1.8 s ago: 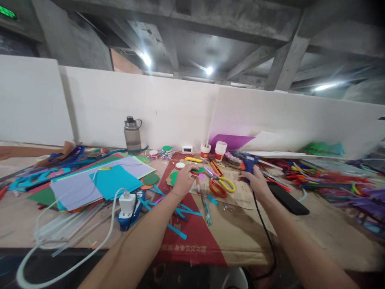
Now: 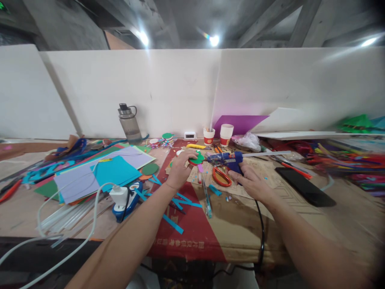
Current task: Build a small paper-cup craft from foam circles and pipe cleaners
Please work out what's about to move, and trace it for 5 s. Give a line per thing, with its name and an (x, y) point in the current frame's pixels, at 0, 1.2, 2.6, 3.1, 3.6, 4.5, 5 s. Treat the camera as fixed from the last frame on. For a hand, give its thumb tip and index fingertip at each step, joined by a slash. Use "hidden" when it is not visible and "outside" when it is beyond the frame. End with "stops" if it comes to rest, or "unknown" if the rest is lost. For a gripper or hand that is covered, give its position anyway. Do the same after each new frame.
blue hot glue gun: (230, 161) (230, 161) (238, 155) (244, 162) (249, 166) (254, 171) (254, 171)
short blue paper strip: (215, 190) (215, 190) (215, 190) (215, 190) (215, 190) (216, 189) (213, 163)
right hand: (230, 170)/(230, 169) (229, 171)/(230, 174) (235, 165)/(234, 166) unknown

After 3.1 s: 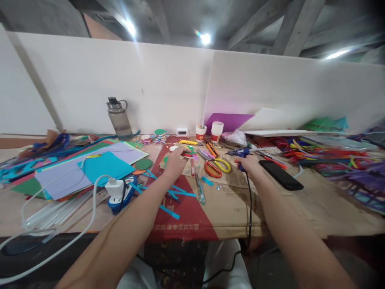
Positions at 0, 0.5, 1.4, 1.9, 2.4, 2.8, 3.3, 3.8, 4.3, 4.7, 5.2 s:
round green-and-white craft disc: (188, 151) (190, 154) (189, 154) (195, 155) (200, 159) (201, 160) (200, 161) (201, 164) stops
blue hot glue gun: (232, 156) (236, 160) (241, 163) stops
short blue paper strip: (208, 181) (208, 181) (208, 181) (206, 157) hidden hidden hidden (210, 154) stops
left hand: (185, 157)/(190, 153) (188, 156)/(191, 152) (188, 155)/(192, 152) (193, 158)/(195, 156) (199, 161)/(200, 160) (198, 162)/(202, 160) (198, 163)/(201, 160) (206, 165)/(201, 160) stops

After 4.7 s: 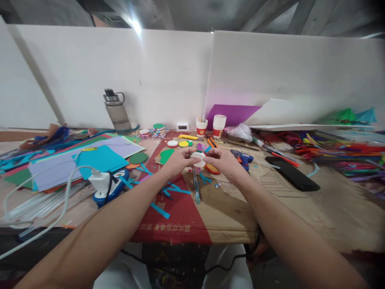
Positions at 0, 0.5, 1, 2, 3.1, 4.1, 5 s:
round green-and-white craft disc: (199, 160) (198, 159) (198, 160) (199, 162) (197, 159) (191, 150) (191, 150)
short blue paper strip: (208, 149) (207, 150) (207, 151) (208, 154) (206, 152) (200, 142) hidden
left hand: (204, 161)/(201, 155) (203, 160)/(201, 155) (203, 162)/(201, 155) (204, 164)/(198, 160) (202, 159)/(201, 154) (196, 150)/(192, 149) (195, 152)/(193, 148)
right hand: (202, 159)/(204, 159) (201, 159)/(204, 158) (201, 159)/(204, 155) (207, 149)/(211, 153) (206, 150)/(207, 148) (206, 169)/(207, 169) (223, 153)/(224, 157)

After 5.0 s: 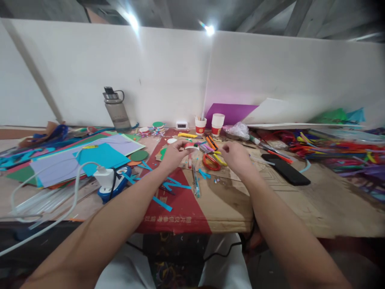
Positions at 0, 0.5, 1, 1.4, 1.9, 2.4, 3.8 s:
round green-and-white craft disc: (191, 148) (192, 144) (192, 147) (194, 147) (192, 147) (193, 148) (187, 141)
blue hot glue gun: (238, 155) (237, 154) (239, 144) (236, 134) (230, 135) (225, 136) (215, 145)
left hand: (195, 149)/(193, 146) (187, 148)/(193, 145) (185, 149)/(195, 144) (186, 150)/(196, 148) (184, 148)/(193, 146) (186, 148)/(196, 148) (178, 144)/(184, 144)
right hand: (221, 150)/(223, 154) (234, 161)/(240, 160) (238, 150)/(237, 152) (234, 146)/(234, 143) (225, 149)/(227, 140) (220, 151)/(223, 142) (214, 155)/(212, 141)

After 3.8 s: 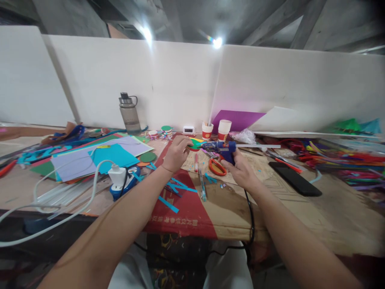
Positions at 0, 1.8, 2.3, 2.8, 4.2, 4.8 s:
round green-and-white craft disc: (195, 144) (189, 145) (198, 146) (197, 145) (199, 150) (199, 151)
blue hot glue gun: (224, 149) (247, 146) (245, 153) (243, 159) (246, 162) (246, 162)
right hand: (222, 159)/(220, 145) (239, 151)/(237, 151) unknown

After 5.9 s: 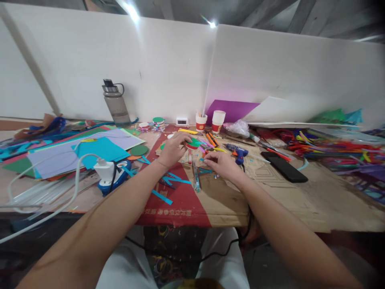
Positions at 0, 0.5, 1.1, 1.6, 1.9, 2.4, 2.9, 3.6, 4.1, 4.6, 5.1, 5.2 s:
round green-and-white craft disc: (193, 144) (194, 144) (201, 149) (200, 148) (200, 147) (199, 149) (200, 149) (201, 151) (200, 156) stops
short blue paper strip: (202, 159) (205, 150) hidden hidden hidden hidden hidden hidden hidden (198, 139) stops
left hand: (184, 146)/(190, 144) (188, 146)/(193, 144) (196, 151)/(200, 150) (193, 150)/(199, 148) (193, 149)/(199, 148) (196, 151)/(199, 148) (205, 149)/(201, 142) (205, 147)/(202, 146) (202, 142)/(198, 147) (200, 142)/(195, 147) stops
right hand: (205, 161)/(204, 165) (209, 154)/(206, 156) (211, 149)/(206, 149) (207, 152)/(201, 152) (206, 153)/(201, 153) (204, 154)/(203, 144) (203, 153)/(209, 145) (204, 152)/(209, 146) (204, 155)/(208, 146) (206, 155)/(210, 146) stops

